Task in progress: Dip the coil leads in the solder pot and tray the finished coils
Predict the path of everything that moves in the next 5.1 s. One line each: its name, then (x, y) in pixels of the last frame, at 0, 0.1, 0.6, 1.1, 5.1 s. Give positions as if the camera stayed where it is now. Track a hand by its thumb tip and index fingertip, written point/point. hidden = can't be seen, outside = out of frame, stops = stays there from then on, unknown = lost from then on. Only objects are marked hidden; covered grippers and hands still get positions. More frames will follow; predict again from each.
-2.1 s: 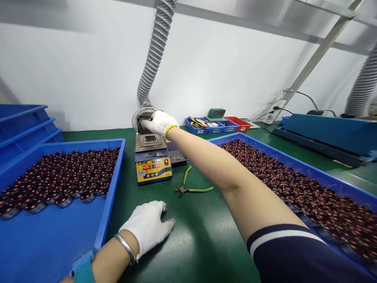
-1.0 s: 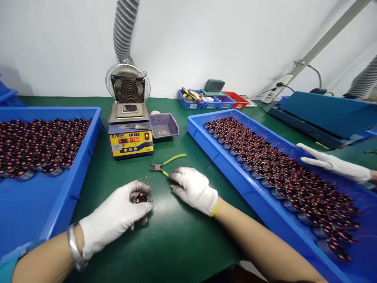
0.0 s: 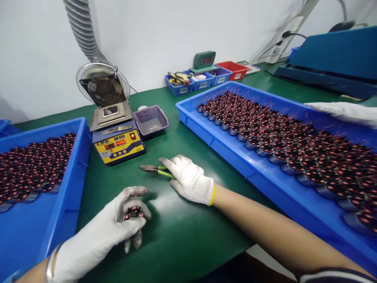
green-handled cutting pliers: (160, 171) (163, 174) (172, 199) (173, 203) (173, 180)
black and copper wire coil: (134, 214) (133, 215) (135, 220) (136, 226) hidden
left hand: (148, 214)/(144, 189) (148, 212)/(144, 188) (147, 223)/(149, 194) (148, 229)/(156, 203) unknown
right hand: (173, 181)/(162, 160) (175, 188)/(160, 165) (189, 219)/(182, 215) (192, 225)/(176, 215) outside/(91, 268)

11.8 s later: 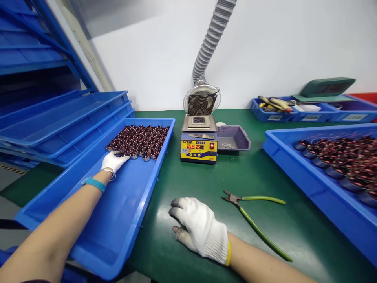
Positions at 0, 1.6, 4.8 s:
black and copper wire coil: (120, 155) (195, 105) hidden
left hand: (130, 156)/(125, 154) (204, 197)/(197, 194) (139, 152)/(135, 147)
right hand: (176, 229)/(171, 213) (192, 103)/(202, 102) (211, 247)/(201, 231)

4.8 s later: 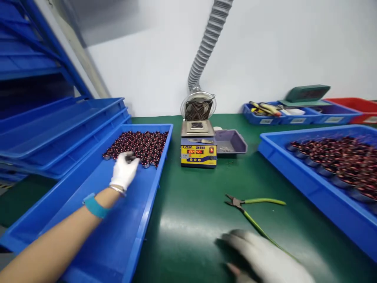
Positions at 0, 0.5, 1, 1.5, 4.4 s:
black and copper wire coil: hidden (137, 164) (173, 170) (202, 176) hidden
left hand: (141, 159)/(136, 153) (148, 169)/(139, 164) (191, 168)/(180, 170) (214, 172)/(207, 163) (203, 183)/(195, 188)
right hand: (221, 256)/(210, 239) (182, 240)/(176, 222) (189, 200)/(194, 171) (205, 187)/(198, 170) unknown

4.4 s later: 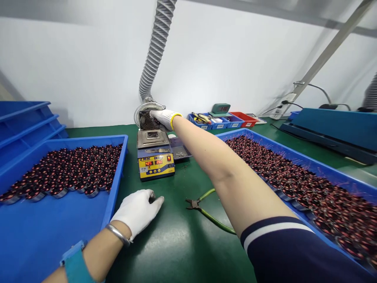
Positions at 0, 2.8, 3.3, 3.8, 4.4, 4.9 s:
black and copper wire coil: (91, 191) (91, 191) (91, 191) (94, 195) (149, 179) hidden

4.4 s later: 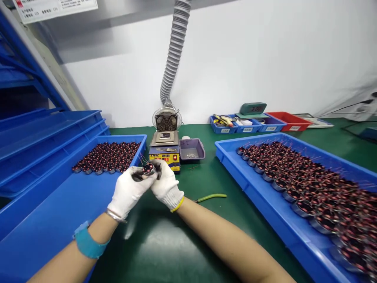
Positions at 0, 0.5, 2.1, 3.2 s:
black and copper wire coil: (148, 169) hidden (167, 123) (168, 122)
left hand: (155, 171)/(146, 170) (162, 195)/(158, 190) (161, 196)/(159, 193) (160, 199)/(159, 194)

